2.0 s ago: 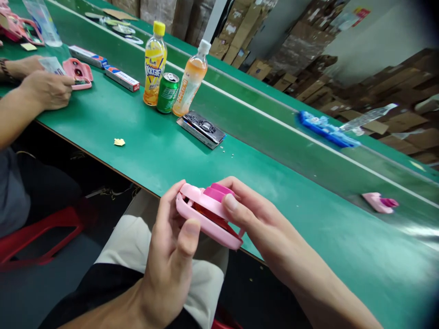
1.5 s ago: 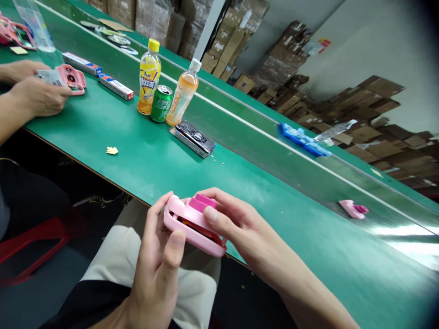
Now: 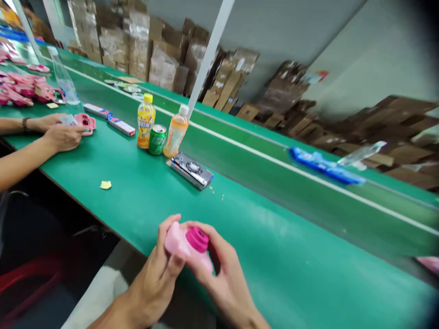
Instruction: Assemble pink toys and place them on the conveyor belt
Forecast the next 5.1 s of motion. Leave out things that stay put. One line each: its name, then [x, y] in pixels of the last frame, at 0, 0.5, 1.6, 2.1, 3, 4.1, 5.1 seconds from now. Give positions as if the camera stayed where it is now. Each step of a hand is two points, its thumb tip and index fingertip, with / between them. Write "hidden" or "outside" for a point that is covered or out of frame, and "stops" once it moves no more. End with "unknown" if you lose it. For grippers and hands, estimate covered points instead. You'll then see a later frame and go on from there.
pink toy camera: [189, 246] [183, 265] [167, 256] [164, 251] [158, 246] [173, 245] [159, 240]
left hand: [174, 241]/[174, 212] [164, 265]/[165, 230] [147, 240]/[166, 228] [144, 239]/[159, 229] [144, 229]/[162, 226] [148, 231]/[166, 231] [142, 230]/[159, 220]
right hand: [186, 250]/[183, 228] [180, 241]/[173, 255] [173, 238]/[167, 224] [164, 235]/[165, 223] [156, 238]/[159, 220] [163, 222]/[180, 232] [157, 225]/[174, 226]

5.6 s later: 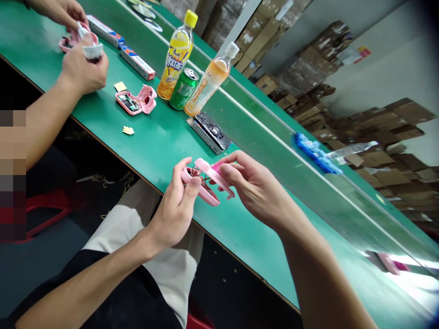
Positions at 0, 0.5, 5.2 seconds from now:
pink toy camera: [207, 181] [200, 178] [300, 180]
pink toy camera: [136, 101] [136, 101] [201, 187]
left hand: [196, 173]/[192, 160] [192, 164]/[193, 154] [206, 154]/[197, 152]
right hand: [219, 163]/[217, 172] [203, 160]/[205, 169] [197, 179]/[194, 173]

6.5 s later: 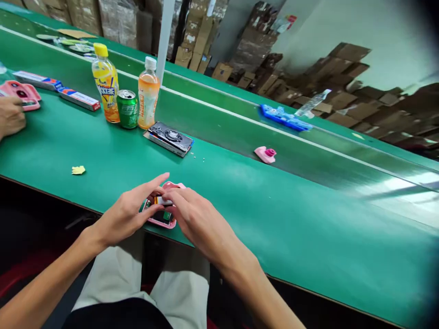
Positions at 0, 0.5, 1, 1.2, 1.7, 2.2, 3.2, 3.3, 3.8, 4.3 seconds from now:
pink toy camera: [163, 207] [151, 192] [154, 189] [154, 189] [154, 191] [151, 191] [158, 197] [155, 197] [152, 207] [90, 188]
left hand: [161, 206]/[168, 175] [157, 201]/[165, 196] [156, 199]/[160, 202] [156, 199]/[160, 202] [156, 200]/[158, 204] [155, 199]/[158, 204] [155, 222]/[161, 212] [155, 223]/[161, 214] [155, 224]/[160, 216] [119, 180]/[138, 164]
right hand: [169, 207]/[163, 201] [177, 218]/[164, 210] [175, 226]/[165, 214] [171, 228]/[164, 215] [171, 227]/[163, 214] [170, 224]/[161, 212] [170, 231]/[164, 225] [173, 232]/[173, 226] [156, 192]/[184, 192] [150, 174]/[145, 166]

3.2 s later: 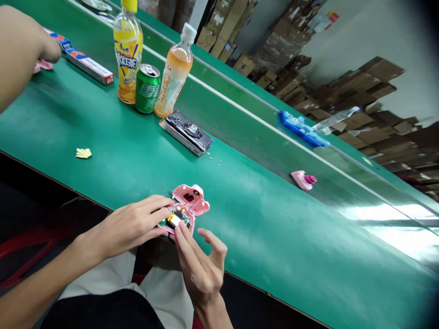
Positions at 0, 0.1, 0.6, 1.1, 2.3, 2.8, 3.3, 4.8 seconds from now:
pink toy camera: [184, 210] [182, 210] [180, 218] [174, 204] [172, 173] [187, 167] [247, 159] [279, 159]
pink toy camera: [97, 118] [97, 118] [97, 118] [97, 118] [97, 118] [97, 118] [97, 118] [172, 208]
left hand: [166, 228]/[173, 218] [165, 229]/[173, 220] [164, 229]/[172, 222] [141, 184]/[159, 162] [150, 165]/[155, 140] [3, 34]/[21, 45] [130, 176]/[128, 146] [170, 183]/[165, 168]
right hand: [179, 239]/[176, 233] [184, 241]/[186, 237] [169, 192]/[201, 198] [190, 189]/[175, 170] [183, 183]/[176, 178] unknown

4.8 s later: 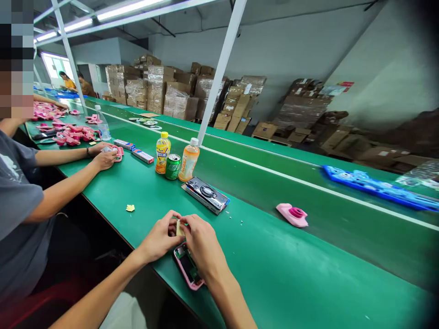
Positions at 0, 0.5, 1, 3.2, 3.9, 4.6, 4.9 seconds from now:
pink toy camera: [189, 263] [186, 259] [181, 256] [172, 247] [172, 247] [181, 245] [180, 243]
left hand: [186, 236]/[183, 222] [184, 230]/[179, 216] [181, 219]/[179, 216] [181, 264]/[193, 253] [177, 277]/[183, 236] [173, 249]/[177, 252] [173, 249]/[177, 253]
right hand: [184, 225]/[178, 225] [180, 219]/[178, 222] [184, 221]/[180, 226] [226, 311]/[226, 275] [189, 264]/[179, 257] [185, 274]/[178, 265] [187, 278]/[181, 265]

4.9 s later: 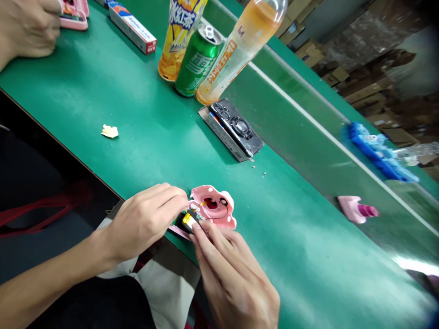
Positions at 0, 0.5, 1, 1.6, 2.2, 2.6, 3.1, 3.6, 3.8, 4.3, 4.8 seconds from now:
pink toy camera: [204, 212] [202, 210] [201, 220] [206, 216] [249, 250] [223, 239] [233, 214] [256, 214] [248, 203] [246, 205] [233, 203]
left hand: [183, 209]/[186, 211] [186, 236]/[191, 211] [177, 233]/[187, 226] [187, 245]/[190, 207] unknown
right hand: [198, 242]/[191, 228] [196, 252]/[190, 224] [252, 266]/[243, 249] [214, 199]/[221, 193] [251, 206]/[238, 198] [266, 257]/[231, 212] [246, 189]/[270, 225] [349, 279]/[288, 250] [272, 253]/[268, 225] [246, 229]/[229, 201] [234, 223]/[218, 187]

